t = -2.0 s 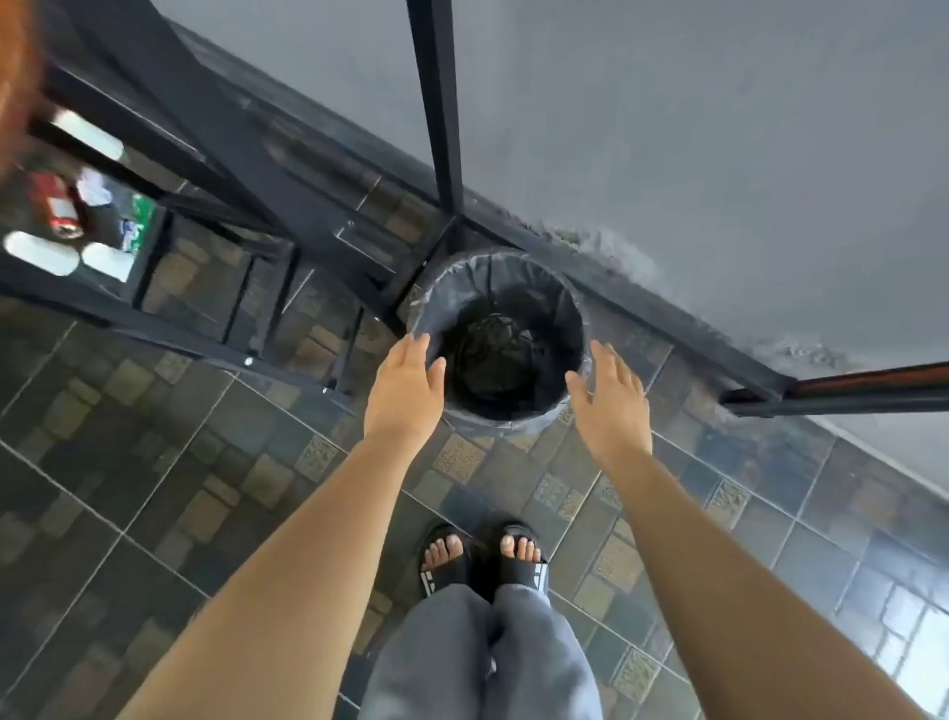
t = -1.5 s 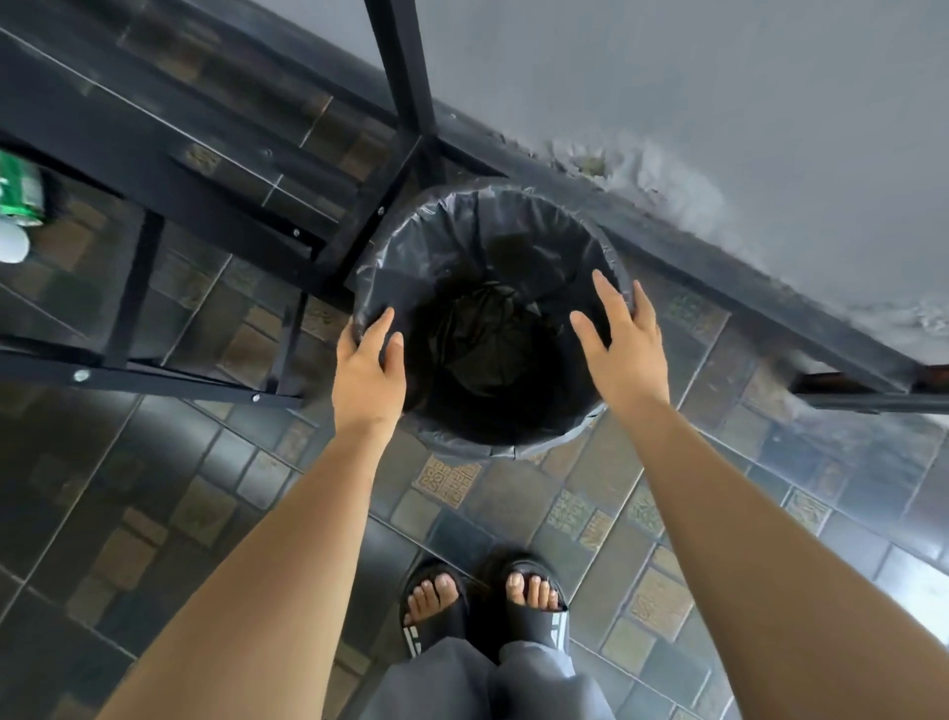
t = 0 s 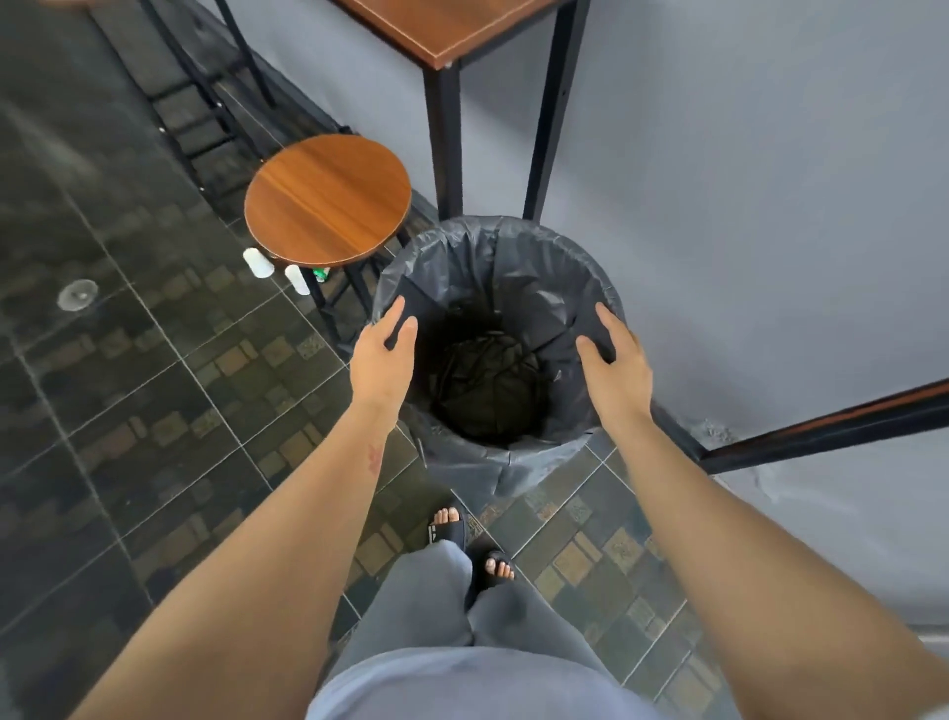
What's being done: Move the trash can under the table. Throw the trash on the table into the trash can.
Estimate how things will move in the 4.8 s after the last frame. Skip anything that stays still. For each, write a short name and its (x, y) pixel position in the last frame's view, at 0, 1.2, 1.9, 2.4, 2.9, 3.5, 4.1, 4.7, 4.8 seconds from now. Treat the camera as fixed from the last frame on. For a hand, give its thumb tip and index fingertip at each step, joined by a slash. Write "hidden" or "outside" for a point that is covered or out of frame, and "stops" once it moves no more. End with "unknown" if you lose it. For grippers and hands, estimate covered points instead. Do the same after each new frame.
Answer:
trash can with black liner: (498, 349) outside (67, 57) (128, 2) outside outside outside outside outside
large white paper cup: hidden outside outside outside outside outside outside (215, 2) (242, 50)
left hand: (409, 315)/(401, 294) outside outside outside outside outside outside outside outside
right hand: (586, 332)/(601, 298) (57, 205)/(77, 171) (131, 25)/outside (176, 1)/outside (192, 0)/outside outside outside outside (161, 22)/outside

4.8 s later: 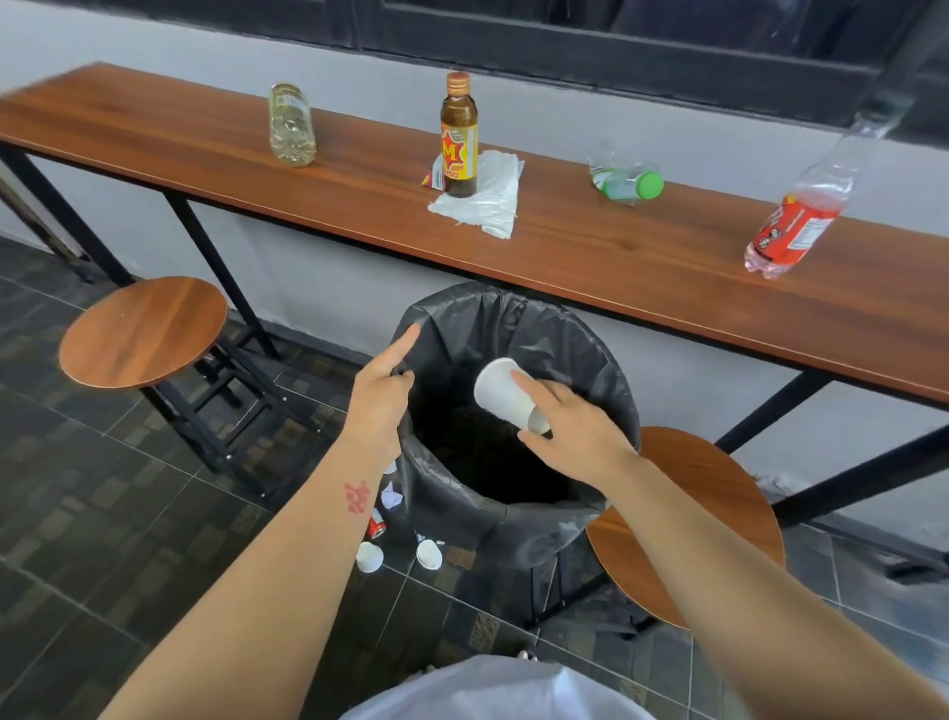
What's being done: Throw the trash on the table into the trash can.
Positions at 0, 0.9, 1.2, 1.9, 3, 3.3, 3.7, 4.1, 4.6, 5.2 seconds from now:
trash can with black liner: (515, 413) (538, 405) (542, 398) (539, 401) (554, 436) (572, 433) (587, 426) (591, 413) (565, 413) (393, 387)
large white paper cup: (510, 393) (506, 441) stops
crushed bottle with green cap: (624, 180) (624, 180) (624, 180) (619, 195) (544, 436) (336, 358) stops
plastic bottle with red label: (808, 211) (808, 211) (808, 211) (808, 211) (808, 211) (808, 211) (808, 211) (813, 196) (713, 210) (422, 373)
left hand: (410, 372)/(418, 322) (431, 361)/(442, 314) (436, 359)/(450, 312) (435, 357)/(448, 312) (460, 375)/(474, 326) (479, 369)/(494, 321) (496, 357)/(517, 311) (498, 354)/(517, 306) (463, 364)/(477, 316) (299, 343)/(309, 294)
right hand: (523, 430)/(519, 368) (615, 241)/(643, 196) (627, 213)/(649, 162) (666, 225)/(668, 201) (609, 450)/(605, 430) (667, 385)/(677, 354) (765, 250)/(869, 222) (762, 232)/(833, 213) (664, 259)/(722, 227) (423, 413)/(439, 369)

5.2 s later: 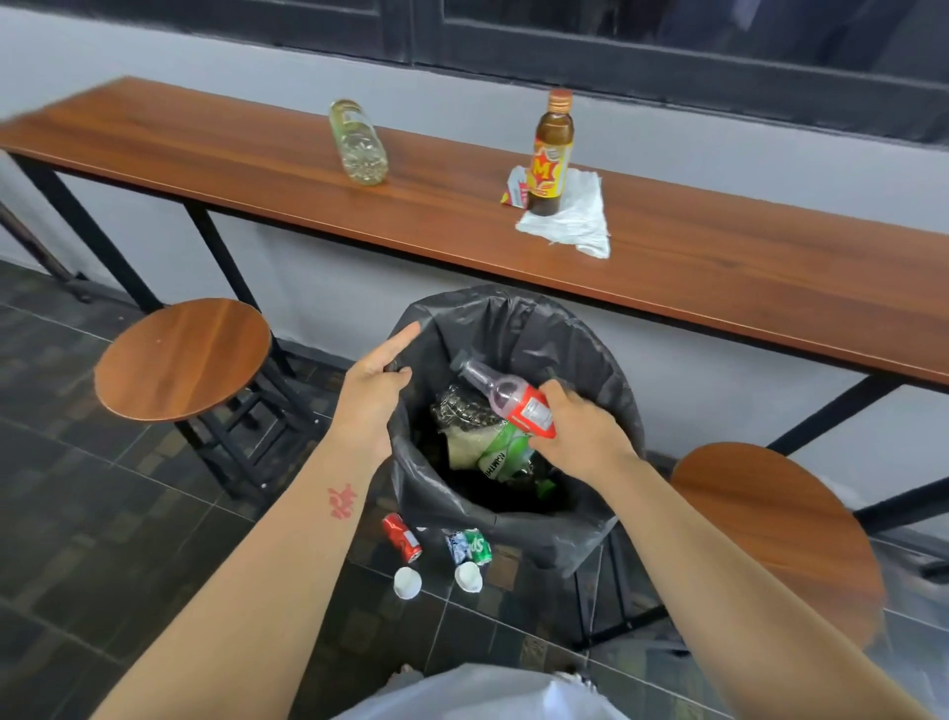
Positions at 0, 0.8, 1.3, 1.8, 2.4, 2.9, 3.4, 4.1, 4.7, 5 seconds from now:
trash can with black liner: (513, 419) (430, 387) (447, 367) (448, 362) (448, 362) (437, 369) (415, 384) (404, 391) (360, 363) (313, 341)
plastic bottle with red label: (512, 398) (442, 400) stops
brown glass bottle with yellow label: (550, 156) (550, 156) (553, 153) (554, 154) (532, 166) (481, 216) (418, 331) (419, 396) (424, 407) (424, 407)
white tissue: (572, 215) (572, 215) (572, 215) (568, 229) (564, 236) (534, 282) (384, 434) stops
colorful snack wrapper: (515, 189) (515, 189) (515, 189) (514, 184) (495, 195) (437, 244) (344, 409) stops
left hand: (408, 375)/(423, 322) (343, 335)/(354, 287) (354, 320)/(368, 274) (357, 318)/(367, 275) (358, 320)/(368, 276) (339, 320)/(348, 278) (320, 330)/(327, 288) (313, 341)/(316, 296) (259, 330)/(255, 288) (202, 305)/(200, 265)
right hand: (529, 442)/(541, 395) (444, 360)/(466, 319) (520, 185)/(576, 161) (531, 174)/(558, 172) (514, 177)/(538, 182) (456, 233)/(483, 227) (406, 360)/(432, 331) (406, 421)/(419, 360) (339, 303)/(350, 257) (319, 202)/(352, 159)

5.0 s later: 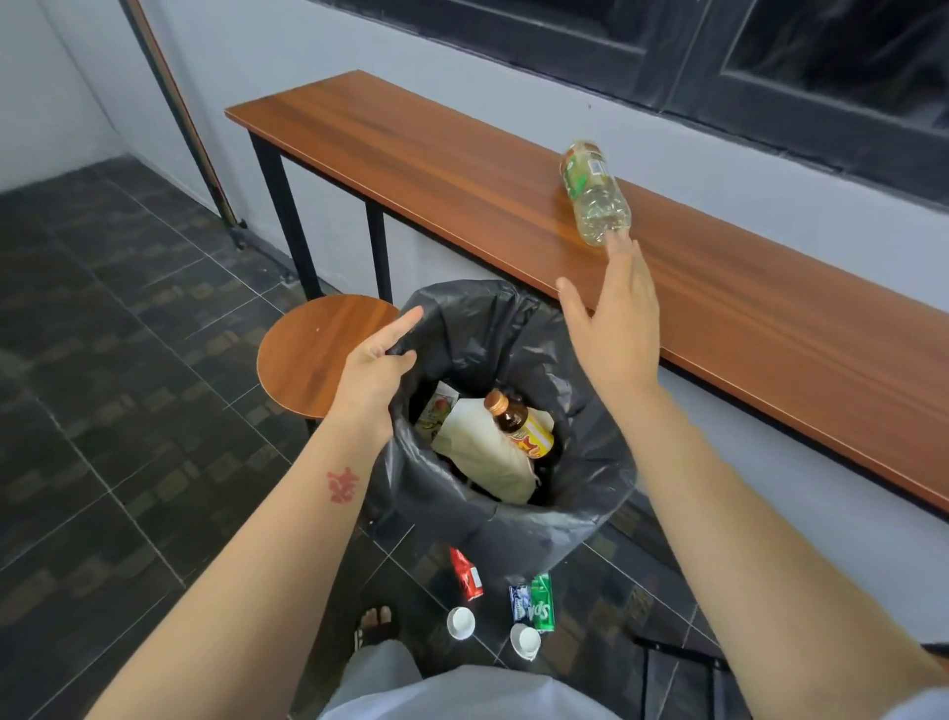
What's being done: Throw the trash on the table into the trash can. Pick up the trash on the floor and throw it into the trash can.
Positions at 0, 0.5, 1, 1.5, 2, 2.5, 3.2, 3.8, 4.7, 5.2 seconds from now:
trash can with black liner: (510, 419) (421, 363) (417, 355) (417, 362) (417, 363) (412, 361) (425, 404) (478, 588) (374, 634) (348, 601)
green tea bottle with yellow cap: (595, 194) (584, 184) (562, 198) (443, 313) (417, 353) (329, 613) stops
left hand: (412, 351)/(421, 308) (345, 296)/(359, 259) (342, 282)/(357, 247) (347, 284)/(359, 251) (351, 284)/(365, 249) (345, 281)/(358, 248) (350, 356)/(352, 316) (377, 573)/(369, 520) (310, 661)/(294, 625) (301, 629)/(284, 605)
right hand: (569, 274)/(615, 232) (562, 225)/(630, 186) (550, 224)/(600, 199) (445, 345)/(480, 306) (409, 376)/(439, 344) (492, 367)/(528, 337) (515, 397)/(547, 363) (569, 551)/(584, 495) (425, 601)/(424, 566) (387, 574)/(385, 548)

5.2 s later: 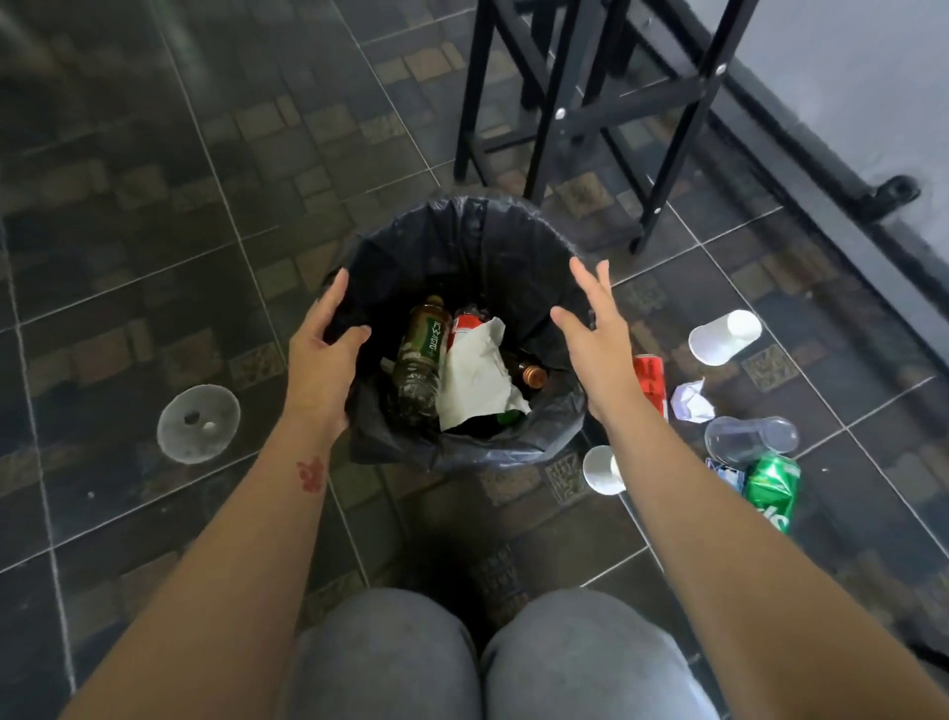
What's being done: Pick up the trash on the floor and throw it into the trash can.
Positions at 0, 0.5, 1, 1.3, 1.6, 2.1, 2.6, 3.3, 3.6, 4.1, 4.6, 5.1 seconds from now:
trash can with black liner: (464, 330) (452, 314) (432, 306) stops
small white paper cup: (602, 469) (602, 469) (602, 469) (602, 469) (602, 469) (609, 445) (643, 332) (463, 339) stops
red Coca-Cola can: (649, 386) (649, 386) (649, 386) (649, 386) (649, 386) (659, 398) (710, 312) (514, 333) stops
left hand: (367, 330)/(348, 271) (363, 294)/(344, 247) (418, 310)/(396, 272) (553, 349)/(533, 300) (658, 469)/(641, 403) (631, 468)/(619, 421) (666, 383)/(628, 325) (455, 332)/(417, 304) (474, 344)/(450, 306) (675, 413)/(665, 369) (700, 437)/(709, 390) (676, 430)/(690, 400)
right hand: (557, 311)/(571, 258) (538, 295)/(559, 251) (563, 323)/(574, 282) (637, 376)/(656, 339) (652, 427)/(688, 390) (647, 432)/(682, 401) (682, 369)/(739, 328) (515, 327)/(527, 291) (544, 348)/(551, 305) (719, 410)/(746, 383) (752, 440)/(795, 418) (756, 437)/(788, 420)

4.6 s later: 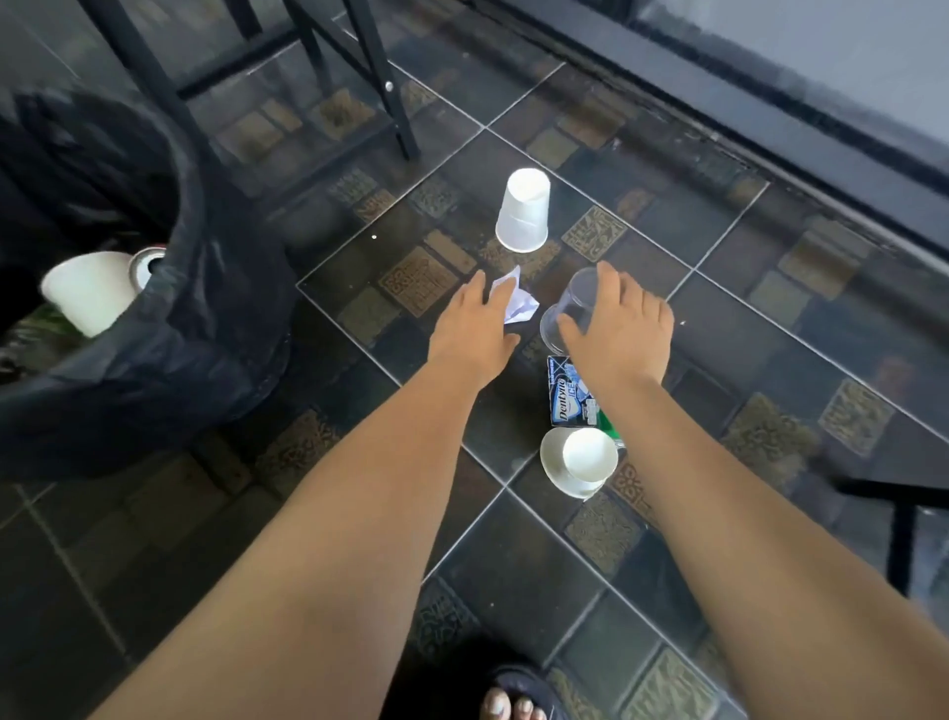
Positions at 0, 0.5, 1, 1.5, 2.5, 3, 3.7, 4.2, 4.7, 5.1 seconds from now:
trash can with black liner: (119, 282) (119, 282) (119, 282) (119, 282) (107, 276) (280, 232) (292, 186) stops
crumpled white paper: (515, 298) (504, 319) (413, 228) (164, 128) (318, 146) stops
clear plastic cup: (571, 312) (567, 310) (517, 245) (285, 110) (375, 158) stops
blue gum packet: (568, 392) (568, 392) (568, 392) (568, 392) (568, 392) (568, 392) (568, 392) (568, 392) (568, 392) (542, 357)
left hand: (516, 331)/(508, 272) (499, 336)/(504, 296) (404, 253)/(410, 232) (102, 171)/(85, 124) outside (99, 218)/(47, 190) (127, 139)/(94, 104) (486, 285)/(471, 214) (523, 396)/(534, 330) (532, 381)/(528, 324)
right hand: (567, 311)/(606, 266) (570, 305)/(598, 271) (513, 242)/(553, 196) (212, 100)/outside (136, 183)/(145, 115) (357, 149)/(387, 88) (404, 123)/(437, 65) (556, 270)/(600, 215) (590, 383)/(642, 329) (599, 383)/(644, 326)

